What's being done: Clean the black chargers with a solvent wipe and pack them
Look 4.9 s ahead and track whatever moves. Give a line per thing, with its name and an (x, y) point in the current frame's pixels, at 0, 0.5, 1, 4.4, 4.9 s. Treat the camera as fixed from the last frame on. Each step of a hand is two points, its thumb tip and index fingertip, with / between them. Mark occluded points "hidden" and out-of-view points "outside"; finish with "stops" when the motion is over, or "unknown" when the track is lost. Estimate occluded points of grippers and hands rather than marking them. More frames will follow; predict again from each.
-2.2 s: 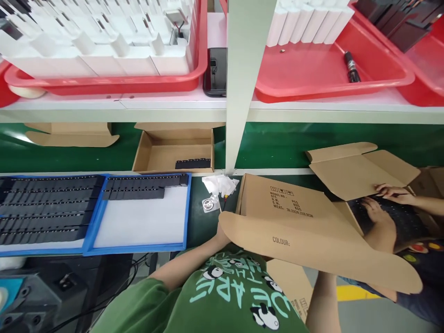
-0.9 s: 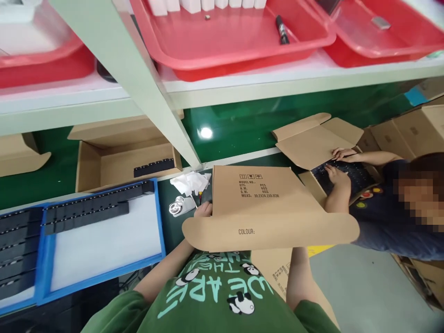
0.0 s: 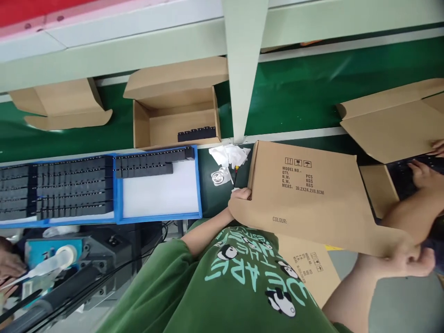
brown printed cardboard box: (309, 194) (302, 187) (302, 184) (287, 183) (289, 182)
left hand: (253, 199)/(250, 193) (245, 211)/(246, 201) (249, 217)/(247, 208) unknown

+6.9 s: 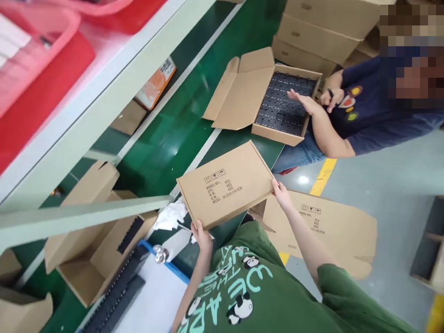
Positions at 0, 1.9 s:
brown printed cardboard box: (225, 185) (221, 172)
left hand: (203, 215)/(200, 214) (173, 193)/(172, 194)

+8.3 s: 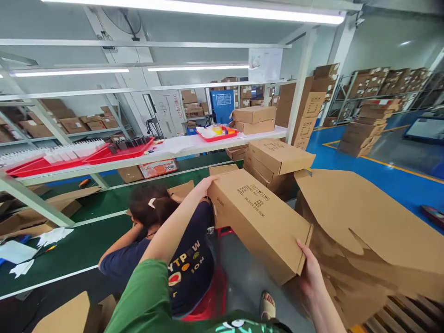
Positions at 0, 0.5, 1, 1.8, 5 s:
brown printed cardboard box: (258, 220) (249, 189) (235, 178) (231, 176) hidden
left hand: (219, 174)/(220, 177) (217, 158)/(216, 162) (218, 151)/(217, 153) (223, 191)/(217, 189) unknown

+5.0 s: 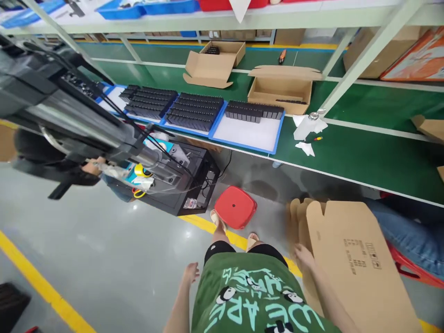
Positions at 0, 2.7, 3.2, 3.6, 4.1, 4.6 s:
red plastic stool: (235, 207) hidden hidden hidden (251, 154) hidden
left hand: (206, 258)/(203, 259) (237, 139)/(239, 136) (246, 119)/(244, 106) (245, 116)/(246, 107) (249, 115)/(249, 109) (250, 116)/(249, 110)

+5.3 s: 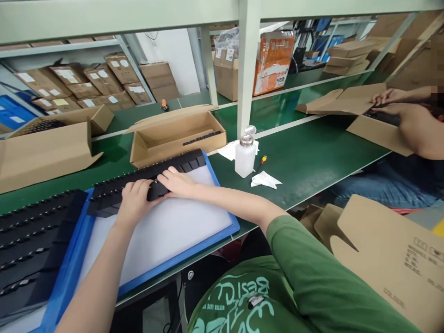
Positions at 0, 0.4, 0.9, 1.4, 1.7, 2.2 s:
bunch of four black chargers: (157, 190) (159, 193) (261, 197) (254, 197) stops
left hand: (163, 194)/(155, 183) (172, 194)/(161, 182) (260, 209)/(255, 189) (246, 211)/(241, 183) (251, 212)/(249, 187) (240, 213)/(230, 188)
right hand: (164, 193)/(161, 182) (174, 196)/(164, 181) (261, 213)/(256, 187) (267, 213)/(266, 179) (264, 210)/(263, 181) (272, 182)/(269, 175)

